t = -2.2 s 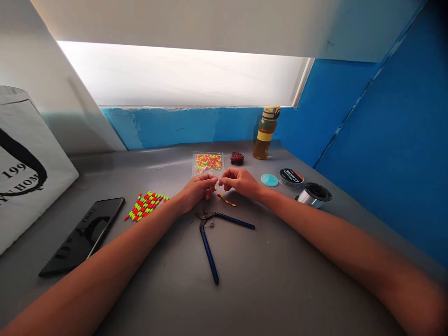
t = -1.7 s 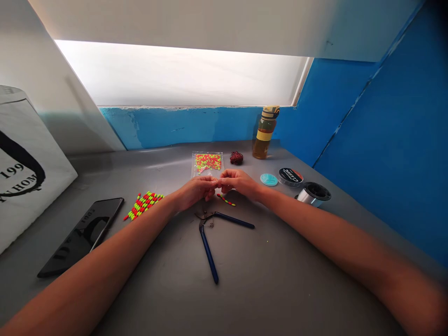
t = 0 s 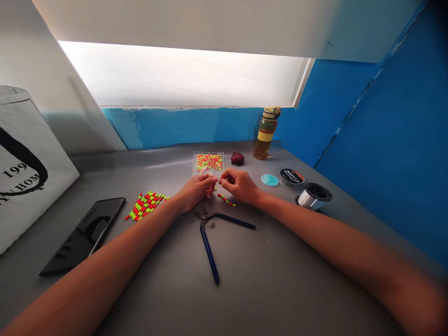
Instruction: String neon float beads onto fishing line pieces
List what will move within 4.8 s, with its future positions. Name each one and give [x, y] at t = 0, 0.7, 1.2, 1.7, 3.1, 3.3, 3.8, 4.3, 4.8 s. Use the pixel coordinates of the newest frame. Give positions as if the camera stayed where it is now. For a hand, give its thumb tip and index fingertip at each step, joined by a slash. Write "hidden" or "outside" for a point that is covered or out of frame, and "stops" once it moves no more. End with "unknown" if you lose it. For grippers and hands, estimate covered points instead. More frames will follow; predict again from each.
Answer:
left hand: [219, 179]/[216, 185] [219, 179]/[216, 186] [219, 180]/[216, 187] [219, 180]/[216, 186] [220, 182]/[220, 180] [221, 183]/[222, 176] [221, 183]/[221, 182] [220, 182]/[220, 183] [220, 182]/[218, 183]
right hand: [221, 181]/[223, 184] [220, 183]/[221, 186] [220, 183]/[221, 186] [220, 184]/[219, 182] [221, 174]/[224, 176] [221, 174]/[223, 176] [222, 173]/[224, 174] [224, 170]/[227, 170] [224, 170]/[227, 171]

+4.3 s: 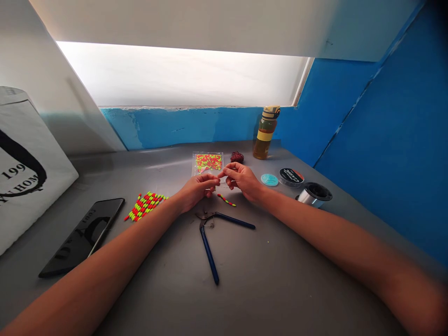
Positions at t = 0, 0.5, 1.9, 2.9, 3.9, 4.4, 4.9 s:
right hand: [223, 170]/[226, 170] [223, 170]/[226, 170] [220, 178]/[216, 176] [221, 177]/[223, 177] [223, 176]/[223, 169] [224, 177]/[221, 168] [226, 173]/[225, 166]

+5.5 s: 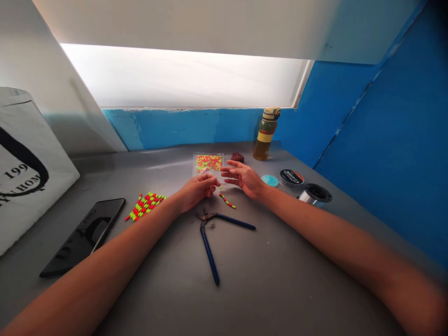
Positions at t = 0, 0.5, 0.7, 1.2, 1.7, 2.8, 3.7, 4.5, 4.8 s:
fishing line with red and yellow beads: [226, 202] [227, 202] [235, 206] [236, 201] [237, 202] [232, 201] [230, 200] [237, 202] [233, 205]
left hand: [218, 179]/[216, 182] [209, 172]/[210, 173] [207, 172]/[210, 173] [219, 183]/[221, 177] [224, 186]/[226, 182] [219, 183]/[217, 183] [221, 182]/[221, 183] [214, 175]/[213, 174] [216, 178]/[217, 177]
right hand: [230, 170]/[227, 162] [220, 186]/[216, 181] [222, 182]/[222, 183] [224, 178]/[224, 179] [220, 177]/[219, 174] [227, 178]/[227, 183] [221, 184]/[220, 189] [226, 195]/[228, 200] [220, 185]/[220, 192]

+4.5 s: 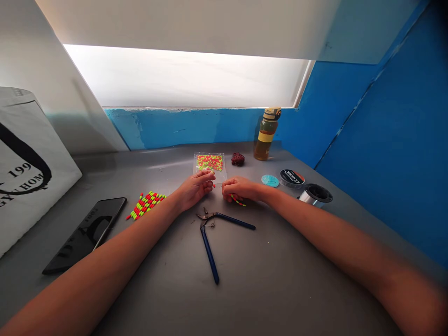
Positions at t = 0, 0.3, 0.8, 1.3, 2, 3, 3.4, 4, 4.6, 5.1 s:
left hand: [215, 175]/[214, 174] [216, 177]/[217, 177] [220, 180]/[221, 181] [216, 177]/[216, 175] [217, 178]/[218, 178] [217, 177]/[217, 178] [212, 173]/[212, 172] [214, 176]/[219, 173] [220, 180]/[219, 181] [215, 177]/[213, 178]
right hand: [226, 195]/[228, 199] [220, 185]/[220, 191] [220, 184]/[223, 188] [224, 194]/[228, 197] [219, 184]/[220, 189] [222, 191]/[224, 194] [221, 187]/[223, 191] [222, 181]/[225, 184] [222, 184]/[225, 187] [225, 186]/[228, 189]

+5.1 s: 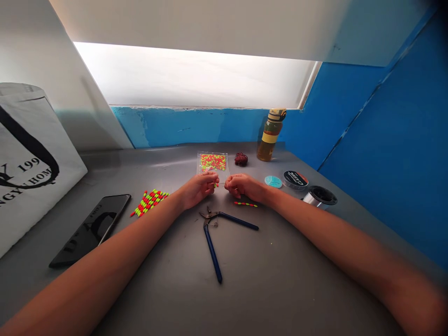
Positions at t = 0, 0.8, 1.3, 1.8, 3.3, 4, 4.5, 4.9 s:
fishing line with red and yellow beads: [246, 204] [245, 196] [240, 194] [239, 192] [240, 194] [236, 191] stops
left hand: [219, 177]/[217, 178] [219, 173]/[224, 174] [218, 177]/[222, 175] [230, 187]/[232, 186] [230, 187]/[230, 185] [224, 179]/[223, 179] [224, 177]/[222, 180] [221, 174]/[218, 175]
right hand: [229, 186]/[232, 188] [230, 180]/[222, 183] [232, 190]/[220, 180] [228, 190]/[217, 184] [229, 189]/[218, 175] [225, 183]/[224, 187] stops

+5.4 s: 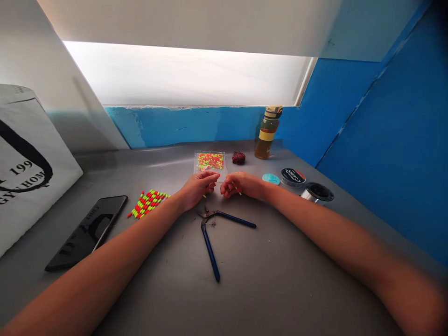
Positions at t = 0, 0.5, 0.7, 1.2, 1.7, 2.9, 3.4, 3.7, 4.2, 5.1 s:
fishing line with red and yellow beads: [236, 189] [236, 196] [241, 198] [239, 197] [239, 198] [239, 198] [240, 198] [240, 198] [234, 200] [233, 196]
left hand: [219, 176]/[219, 177] [221, 177]/[220, 181] [220, 177]/[219, 180] [221, 178]/[220, 179] [220, 178]/[220, 176] [218, 178]/[217, 174] [208, 172]/[210, 172] [210, 169]/[207, 176] [219, 176]/[217, 180] [225, 189]/[225, 187]
right hand: [226, 182]/[225, 189] [224, 180]/[222, 188] [226, 185]/[226, 193] [226, 185]/[224, 189] [221, 180]/[222, 185] [224, 186]/[226, 189] [223, 185]/[217, 186] [232, 197]/[227, 193] [227, 196]/[230, 198] [228, 190]/[233, 191]

